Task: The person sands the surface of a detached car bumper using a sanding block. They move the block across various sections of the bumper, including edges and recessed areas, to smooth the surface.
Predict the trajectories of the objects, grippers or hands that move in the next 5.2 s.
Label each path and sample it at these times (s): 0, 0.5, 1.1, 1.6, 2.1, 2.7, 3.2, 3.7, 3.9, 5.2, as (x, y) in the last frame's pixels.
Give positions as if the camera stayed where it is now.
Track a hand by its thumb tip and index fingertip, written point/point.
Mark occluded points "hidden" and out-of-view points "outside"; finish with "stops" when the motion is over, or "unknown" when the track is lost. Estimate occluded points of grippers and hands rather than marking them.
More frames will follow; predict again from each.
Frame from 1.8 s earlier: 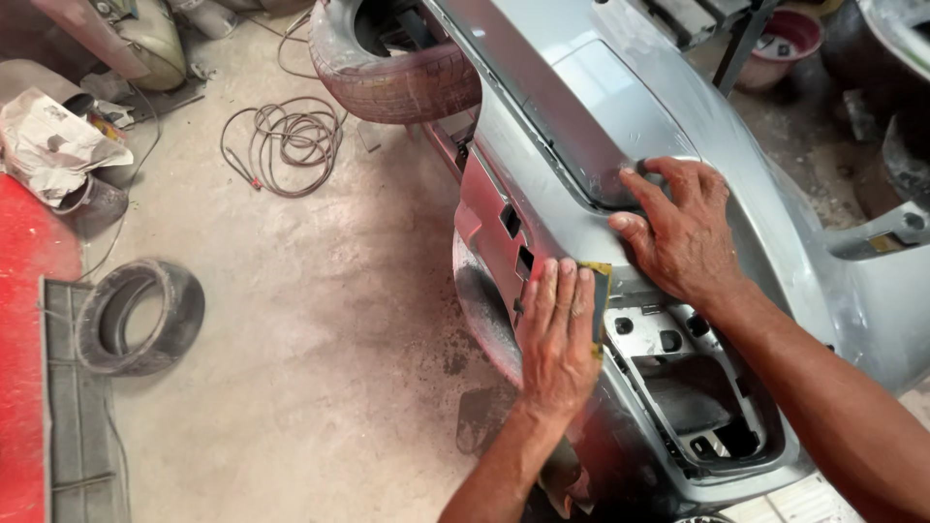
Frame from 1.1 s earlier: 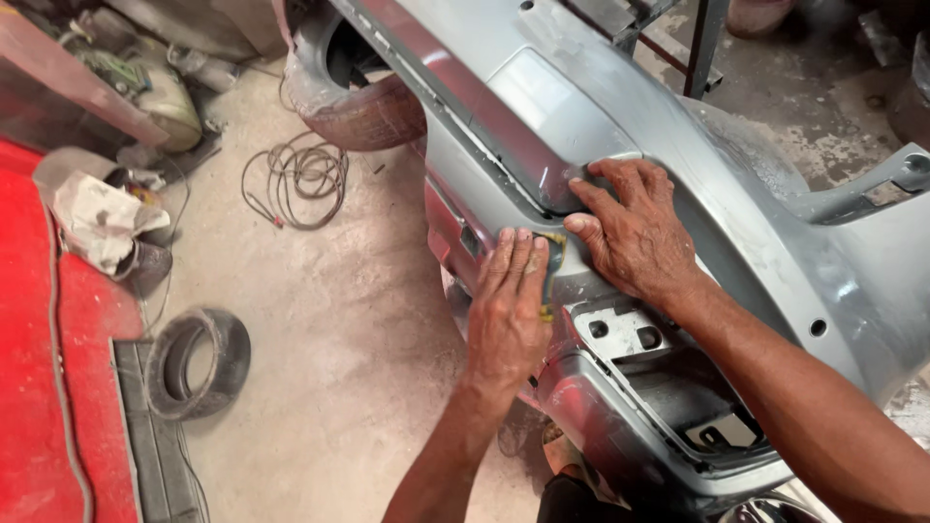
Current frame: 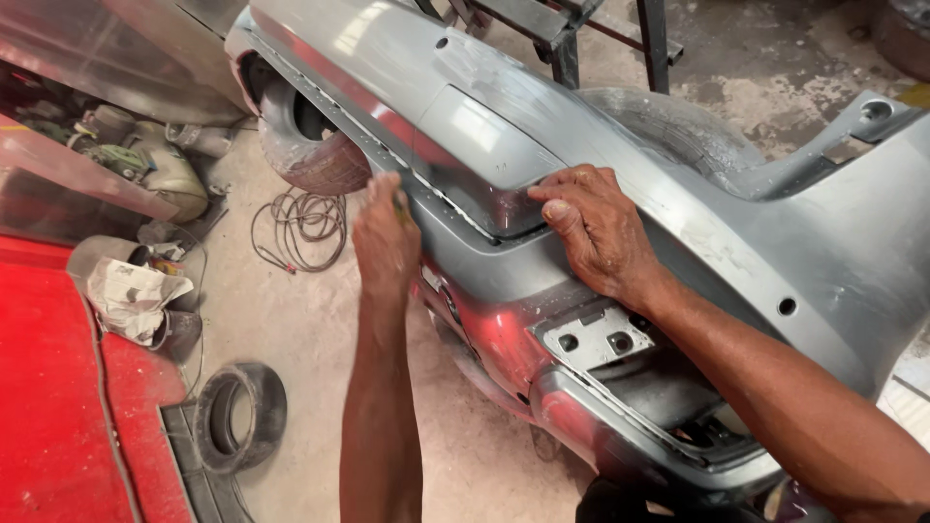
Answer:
folded grey and yellow sandpaper pad: (400, 208) (400, 185) (443, 242) (410, 200) (432, 209) (408, 182) (410, 181) (500, 287) (466, 268) (563, 276)
left hand: (401, 191)/(400, 181) (406, 177)/(401, 158) (430, 217)/(419, 196) (423, 213)/(418, 195) (426, 207)/(411, 186) (414, 189)/(408, 176) (413, 196)/(393, 158) (472, 284)/(478, 226) (458, 260)/(460, 223) (528, 288)/(562, 252)
right hand: (550, 204)/(538, 195) (554, 208)/(543, 198) (558, 199)/(547, 191) (558, 191)/(548, 184) (557, 177)/(546, 173) (552, 185)/(543, 179) (552, 194)/(544, 189) (549, 201)/(541, 193) (551, 200)/(541, 193) (654, 130)/(563, 152)

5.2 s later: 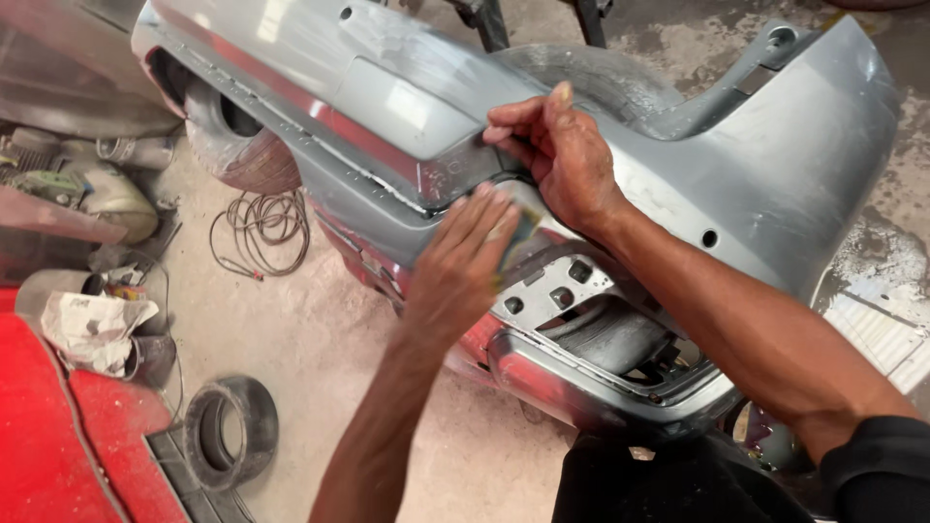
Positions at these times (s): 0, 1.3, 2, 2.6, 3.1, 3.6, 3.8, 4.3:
folded grey and yellow sandpaper pad: (511, 238) (616, 321) (690, 429) (658, 441) (687, 432) (630, 463) (696, 493) (707, 495)
left hand: (479, 256)/(507, 214) (596, 313)/(625, 279) (680, 421)/(700, 388) (657, 426)/(675, 396) (667, 430)/(684, 396) (611, 462)/(630, 433) (686, 467)/(703, 445) (688, 498)/(717, 467)
right hand: (570, 72)/(489, 109) (706, 227)/(667, 202) (688, 235)/(653, 213) (691, 230)/(657, 208) (691, 228)/(658, 208) (715, 474)/(683, 401) (718, 507)/(680, 424) (678, 483)/(681, 424)

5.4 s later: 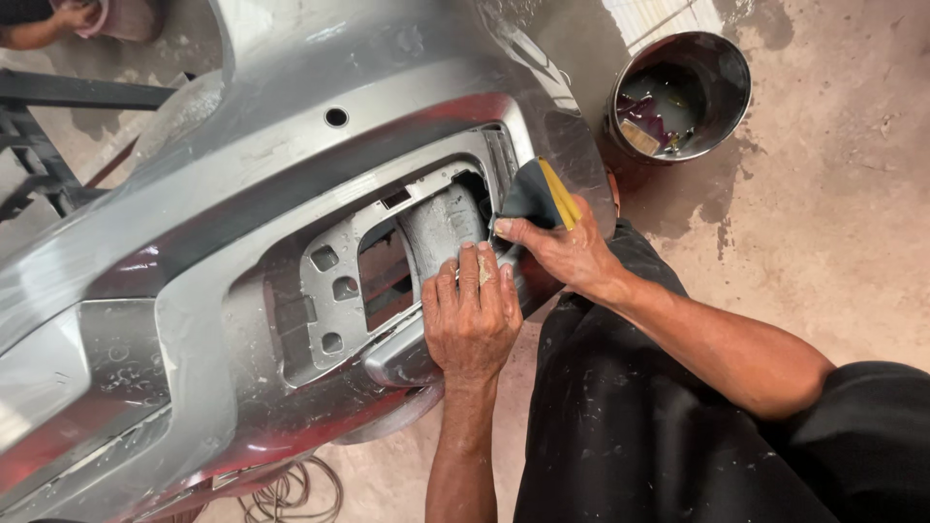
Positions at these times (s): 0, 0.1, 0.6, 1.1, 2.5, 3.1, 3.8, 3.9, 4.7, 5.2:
folded grey and yellow sandpaper pad: (539, 198) (532, 178) (528, 200) (520, 141) (484, 90) (347, 148) (259, 158) (228, 181) (282, 338) (311, 360)
left hand: (503, 265)/(480, 247) (502, 266)/(481, 246) (499, 269)/(478, 247) (496, 269)/(475, 246) (506, 261)/(480, 239) (512, 256)/(484, 233) (499, 258)/(477, 228) (487, 280)/(457, 256) (148, 379)/(146, 358) (163, 361)/(172, 357)
right hand: (497, 220)/(511, 204) (494, 210)/(511, 205) (491, 209)/(500, 197) (476, 162)/(499, 151) (421, 138)/(450, 108) (319, 194)/(357, 164) (254, 220)/(278, 181) (239, 225)/(258, 182) (332, 328)/(229, 310) (355, 340)/(265, 317)

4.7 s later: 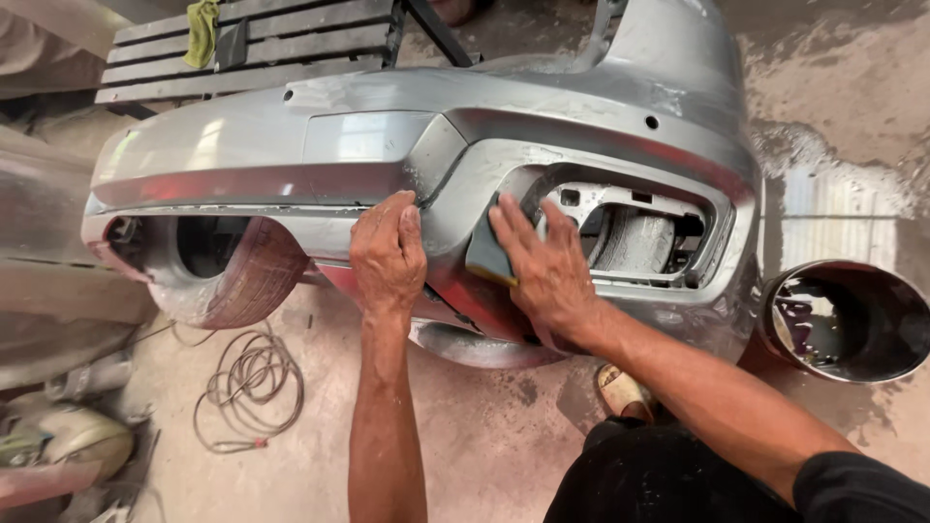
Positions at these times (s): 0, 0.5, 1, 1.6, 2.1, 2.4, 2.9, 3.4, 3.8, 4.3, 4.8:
folded grey and yellow sandpaper pad: (494, 248) (492, 278) (507, 261) (532, 225) (522, 226) (527, 212) (517, 254) (549, 220) (544, 210) (492, 274) (494, 260)
left hand: (411, 209)/(410, 198) (424, 206)/(422, 209) (458, 200)/(449, 215) (464, 205)/(455, 217) (462, 207)/(453, 218) (463, 208)/(452, 221) (466, 209)/(457, 218) (468, 208)/(457, 221) (466, 207)/(453, 221) (456, 202)/(449, 216) (451, 202)/(443, 216)
right hand: (521, 269)/(490, 206) (523, 290)/(498, 228) (524, 299)/(526, 224) (539, 262)/(552, 189) (527, 260)/(518, 205) (531, 264)/(538, 196) (528, 262)/(541, 202) (544, 256)/(552, 196) (542, 259)/(553, 190) (511, 294)/(502, 225) (514, 277)/(509, 205)

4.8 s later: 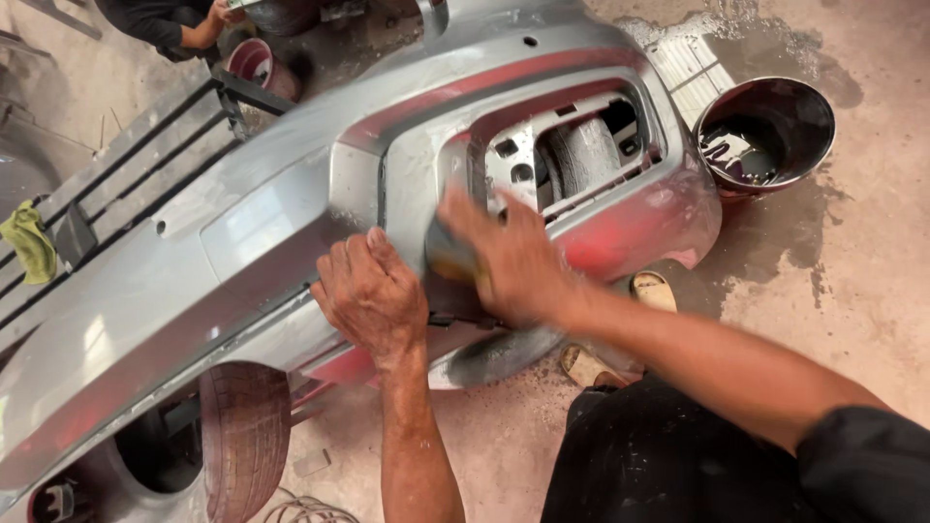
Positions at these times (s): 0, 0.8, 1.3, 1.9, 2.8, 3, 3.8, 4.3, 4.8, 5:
folded grey and yellow sandpaper pad: (453, 256) (499, 325) (473, 325) (417, 304) (438, 285) (443, 253) (452, 155) (458, 261) (492, 317) (498, 340)
left hand: (377, 228)/(378, 249) (386, 219)/(378, 239) (379, 220)/(371, 239) (360, 221)/(354, 236) (347, 233)/(340, 254) (346, 230)/(340, 253) (348, 230)/(342, 250) (347, 231)/(342, 251) (338, 238)/(334, 262) (331, 244)/(327, 270)
right hand: (482, 261)/(433, 195) (504, 326)/(482, 268) (485, 327)/(474, 268) (442, 307)/(417, 264) (466, 299)/(444, 239) (473, 260)/(441, 199) (458, 186)/(452, 127) (474, 264)/(436, 185) (508, 311)/(490, 267) (516, 346)/(499, 300)

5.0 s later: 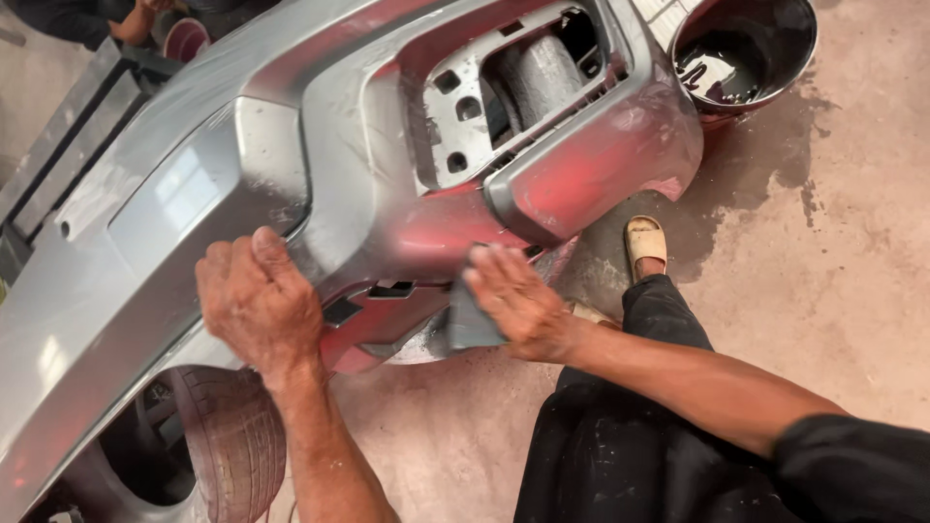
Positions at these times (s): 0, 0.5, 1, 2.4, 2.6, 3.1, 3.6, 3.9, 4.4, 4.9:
folded grey and yellow sandpaper pad: (477, 308) (421, 291) (478, 280) (379, 138) (396, 120) (419, 78) outside (517, 2) (515, 123) (552, 233)
left hand: (267, 228)/(272, 259) (261, 232)/(271, 262) (275, 207)/(284, 234) (281, 202)/(284, 229) (285, 199)/(288, 226) (285, 191)/(288, 220) (391, 205)/(345, 166) (427, 249)/(382, 230) (508, 255)/(468, 251) (559, 258)/(557, 262)
right hand: (497, 312)/(471, 266) (485, 322)/(453, 263) (492, 294)/(447, 236) (422, 171)/(377, 92) (427, 158)/(371, 110) (406, 97)/(439, 89) outside/(570, 6) (506, 31)/(502, 30) (504, 150)/(493, 149) (567, 242)/(544, 240)

